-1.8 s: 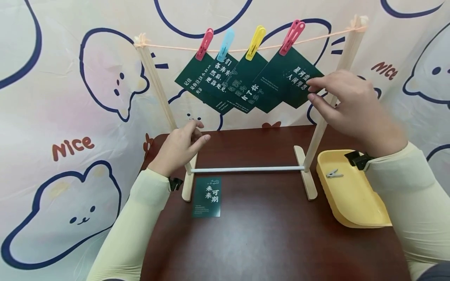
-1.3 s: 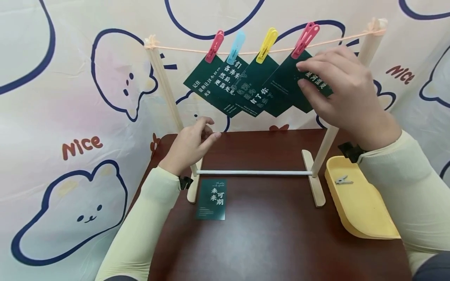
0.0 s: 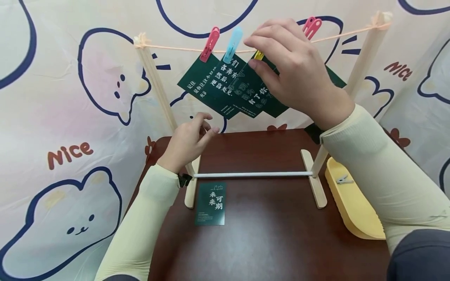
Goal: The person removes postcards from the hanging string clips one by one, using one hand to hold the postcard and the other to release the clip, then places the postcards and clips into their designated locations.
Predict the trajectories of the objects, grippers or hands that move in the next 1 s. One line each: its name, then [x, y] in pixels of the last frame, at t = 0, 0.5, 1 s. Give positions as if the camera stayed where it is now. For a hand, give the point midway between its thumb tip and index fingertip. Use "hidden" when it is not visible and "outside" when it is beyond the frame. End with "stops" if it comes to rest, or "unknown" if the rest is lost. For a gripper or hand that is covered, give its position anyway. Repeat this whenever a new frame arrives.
left hand: [211, 124] [213, 119] [212, 114]
right hand: [242, 50] [235, 36] [229, 33]

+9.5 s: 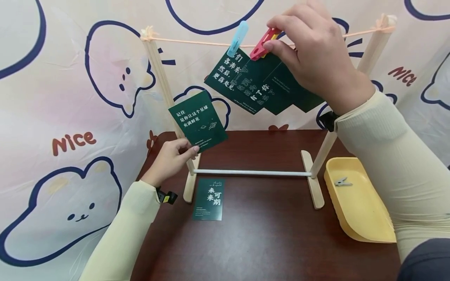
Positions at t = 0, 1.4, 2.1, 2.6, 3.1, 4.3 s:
dark green postcard with planet drawing: [198, 122] [194, 136] [194, 139] [196, 143] [199, 148] [197, 156]
red plastic clothespin: [264, 44] [305, 59] [318, 68] [327, 72] [336, 77] [345, 94]
left hand: [193, 152] [184, 161] [182, 161] [182, 165] [183, 168] [178, 174]
right hand: [263, 31] [309, 53] [320, 61] [331, 66] [340, 69] [351, 86]

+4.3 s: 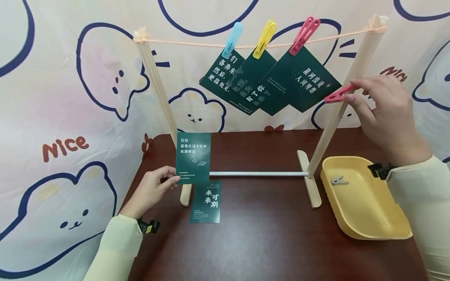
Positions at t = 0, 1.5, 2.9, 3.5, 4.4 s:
dark green postcard with planet drawing: [193, 158] [198, 177] [194, 191] [197, 192] [203, 196]
red plastic clothespin: [340, 94] [355, 120] [363, 147] [362, 148] [356, 162]
left hand: [175, 177] [178, 194] [174, 207] [179, 207] [183, 209]
right hand: [345, 86] [359, 116] [368, 144] [368, 147] [357, 162]

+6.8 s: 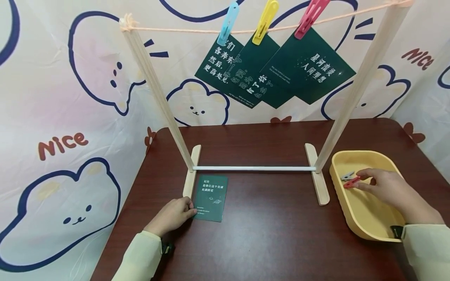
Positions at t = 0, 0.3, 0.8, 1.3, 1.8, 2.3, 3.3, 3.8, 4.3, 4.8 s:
red plastic clothespin: [353, 182] [353, 183] [355, 197] stops
left hand: [190, 211] [190, 212] [189, 207] [185, 185] [188, 159] [196, 147] [198, 116] [201, 102] [205, 96] [203, 86]
right hand: [349, 180] [349, 181] [350, 178] [356, 168] [361, 152] [368, 126] [366, 93] [356, 71] [344, 51] [322, 39]

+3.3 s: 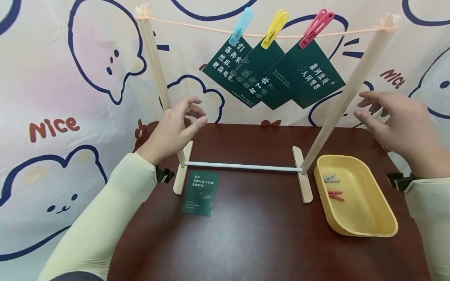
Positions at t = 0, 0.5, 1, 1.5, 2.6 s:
left hand: [201, 111] [206, 97] [210, 92] [209, 83] [213, 76]
right hand: [353, 103] [347, 82] [340, 64] [323, 51] [262, 20]

